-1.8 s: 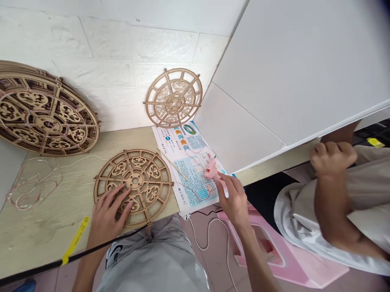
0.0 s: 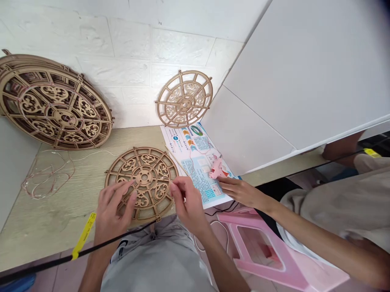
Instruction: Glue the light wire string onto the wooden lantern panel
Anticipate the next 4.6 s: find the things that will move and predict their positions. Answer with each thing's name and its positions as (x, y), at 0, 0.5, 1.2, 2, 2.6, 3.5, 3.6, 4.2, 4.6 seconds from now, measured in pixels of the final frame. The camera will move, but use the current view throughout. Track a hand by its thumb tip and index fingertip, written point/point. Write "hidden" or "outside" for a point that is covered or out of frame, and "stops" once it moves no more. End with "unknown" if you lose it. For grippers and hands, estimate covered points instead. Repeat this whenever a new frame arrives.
thin light wire string: (189, 161) (189, 169) (187, 176) (188, 175) (189, 175) (190, 175) (189, 175) (190, 164) (197, 158)
left hand: (134, 195)/(134, 181) (152, 194)/(149, 207) (135, 201)/(136, 197) (145, 207)/(144, 200) (149, 207)/(146, 201) stops
right hand: (172, 185)/(171, 188) (166, 196)/(163, 195) (159, 198)/(162, 203) (156, 205)/(157, 210) (157, 204)/(159, 209) (158, 204)/(162, 210) (159, 204)/(164, 211) (188, 179)/(189, 178) (183, 167)/(187, 170)

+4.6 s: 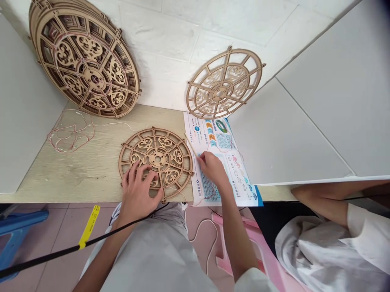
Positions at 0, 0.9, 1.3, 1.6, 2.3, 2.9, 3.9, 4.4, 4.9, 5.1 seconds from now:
thin wooden stick: (194, 152) (210, 182) (197, 184) (197, 183) (201, 198) (195, 189) (201, 202) (195, 207) (202, 182) (203, 184)
thin light wire string: (219, 151) (210, 151) stops
left hand: (158, 187)/(155, 181) (160, 187)/(156, 184) (159, 187)/(156, 185) (159, 188)/(156, 185) (158, 188)/(154, 186) (158, 188)/(155, 186) (158, 187)/(155, 186) (158, 187)/(154, 189) (157, 188)/(152, 191) (158, 188)/(151, 192)
right hand: (198, 157)/(201, 161) (192, 181)/(189, 194) (181, 181)/(182, 194) (182, 181)/(183, 193) (186, 191)/(185, 202) (178, 183)/(181, 196) (186, 194)/(184, 203) (174, 194)/(178, 205) (193, 176)/(191, 190) (191, 179)/(188, 192)

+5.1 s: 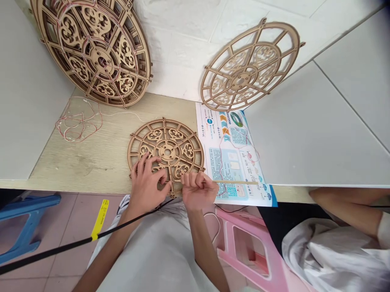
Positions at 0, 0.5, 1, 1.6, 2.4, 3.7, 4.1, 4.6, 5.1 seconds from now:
thin wooden stick: (219, 182) (204, 187) (234, 181) (197, 182) (189, 185) (186, 198) (195, 183) (194, 178) (195, 162)
left hand: (167, 181)/(160, 185) (167, 182)/(161, 187) (169, 180)/(161, 187) (167, 176)/(157, 183) (181, 180)/(181, 176) (196, 184)/(190, 189) (193, 188)/(192, 187) (185, 194)/(185, 194) (175, 186)/(170, 155)
right hand: (206, 176)/(201, 188) (182, 177)/(184, 192) (221, 174)/(214, 188) (194, 188)/(198, 184) (194, 192)/(192, 193) (206, 189)/(201, 188) (196, 191)/(198, 200) (193, 191)/(195, 197) (195, 172)/(196, 179)

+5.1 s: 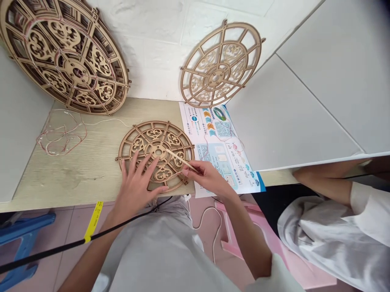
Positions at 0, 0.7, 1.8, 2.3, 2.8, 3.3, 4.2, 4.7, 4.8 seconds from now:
thin wooden stick: (182, 161) (170, 169) (177, 165) (169, 170) (171, 168) (169, 168) (256, 186) (210, 175) (209, 174)
left hand: (166, 186)/(158, 157) (164, 182)/(167, 165) (164, 179)/(167, 178) (165, 179)/(161, 176) stops
right hand: (181, 170)/(185, 177) (173, 176)/(177, 184) (177, 173)/(176, 178) (173, 176)/(181, 185) (174, 177)/(179, 182) (171, 176)/(180, 183) (226, 172)/(222, 190) (188, 169)/(192, 184) (188, 169)/(190, 184)

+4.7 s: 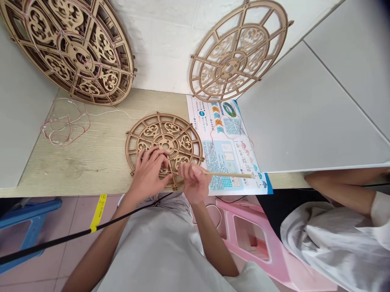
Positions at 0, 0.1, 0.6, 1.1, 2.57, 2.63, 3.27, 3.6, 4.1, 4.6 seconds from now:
thin wooden stick: (216, 174) (216, 173) (213, 173) (213, 186) (217, 172) (216, 172) (208, 174) (221, 164) (221, 171) (205, 168)
right hand: (193, 167)/(195, 182) (193, 166)/(194, 182) (192, 166)/(195, 181) (187, 173)/(188, 186) (199, 167)/(198, 180) (199, 167)/(198, 179) (184, 168)/(190, 181) (207, 161)/(203, 176) (200, 165)/(197, 180) (185, 163)/(189, 178)

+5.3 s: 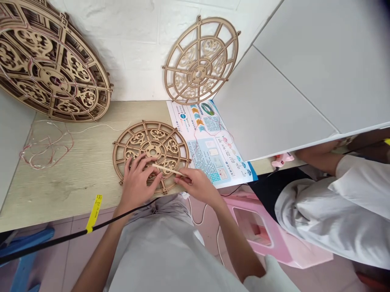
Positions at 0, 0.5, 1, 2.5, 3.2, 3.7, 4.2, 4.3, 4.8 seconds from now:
pink hot glue gun: (283, 160) (283, 160) (283, 160) (249, 178) (186, 182) (187, 184) stops
thin wooden stick: (168, 170) (161, 192) (220, 156) (212, 160) stops
round carved wooden lantern panel: (152, 154) (153, 154) (156, 153) (158, 156) stops
left hand: (160, 173)/(157, 176) (157, 174)/(153, 177) (158, 176)/(158, 171) (149, 192)/(158, 170) (149, 187)/(152, 168) (152, 181)/(150, 167) stops
right hand: (174, 179)/(181, 184) (176, 191)/(173, 189) (215, 165)/(218, 153) (246, 192)/(237, 186) (192, 188)/(185, 182) (193, 191)/(187, 189) (193, 191)/(191, 191) (193, 192)/(191, 194) (194, 192)/(191, 190)

